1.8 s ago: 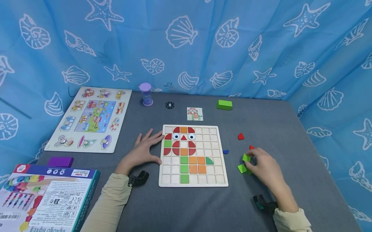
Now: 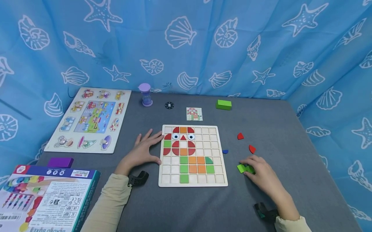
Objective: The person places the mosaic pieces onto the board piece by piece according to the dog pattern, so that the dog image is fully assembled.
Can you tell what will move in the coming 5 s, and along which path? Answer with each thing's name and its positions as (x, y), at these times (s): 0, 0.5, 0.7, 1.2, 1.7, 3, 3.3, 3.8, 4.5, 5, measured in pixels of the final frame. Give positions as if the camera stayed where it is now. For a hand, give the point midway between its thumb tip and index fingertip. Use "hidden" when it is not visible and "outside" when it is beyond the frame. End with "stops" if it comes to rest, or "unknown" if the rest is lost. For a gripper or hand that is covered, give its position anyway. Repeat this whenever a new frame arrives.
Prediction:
green square tile: (241, 168) (231, 169) (220, 173) (212, 178) stops
red quarter-circle tile: (240, 137) (240, 137) (240, 137) (240, 137) (240, 137) (216, 136) (202, 136) (197, 136) stops
right hand: (245, 169) (235, 170) (224, 175) (214, 180) (229, 161) (218, 138) (205, 138) (200, 138) (240, 150) (250, 169)

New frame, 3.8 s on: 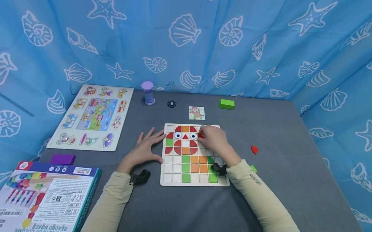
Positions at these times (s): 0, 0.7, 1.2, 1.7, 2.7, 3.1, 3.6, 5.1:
green square tile: (253, 169) (253, 169) (252, 169) (229, 154) (201, 144) stops
red quarter-circle tile: (255, 150) (255, 150) (255, 150) (255, 150) (255, 150) (254, 149) (254, 149) (201, 151)
right hand: (202, 137) (243, 151) (253, 170) (231, 156) (204, 144) (232, 143) (256, 150) (203, 153)

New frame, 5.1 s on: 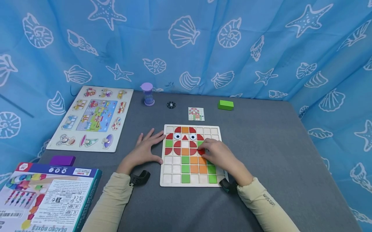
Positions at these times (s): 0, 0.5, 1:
right hand: (203, 153) (204, 153) (229, 150)

